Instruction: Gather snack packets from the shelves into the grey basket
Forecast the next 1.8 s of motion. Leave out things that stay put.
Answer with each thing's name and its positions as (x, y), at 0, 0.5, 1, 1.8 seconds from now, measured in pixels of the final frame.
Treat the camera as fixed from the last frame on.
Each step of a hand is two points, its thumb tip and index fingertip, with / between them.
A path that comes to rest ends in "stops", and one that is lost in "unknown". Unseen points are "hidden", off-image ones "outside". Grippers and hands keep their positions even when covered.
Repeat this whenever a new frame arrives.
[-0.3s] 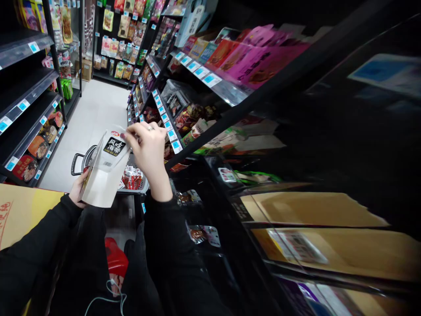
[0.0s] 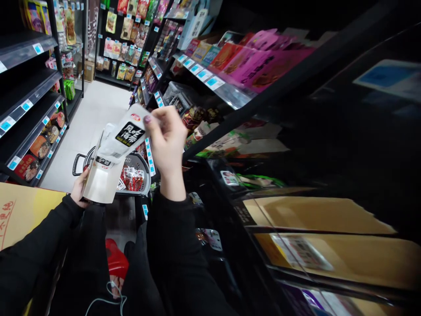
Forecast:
right hand: (149, 115)/(145, 122) (173, 126)/(170, 135) (173, 136)/(166, 146) (140, 181)/(142, 183)

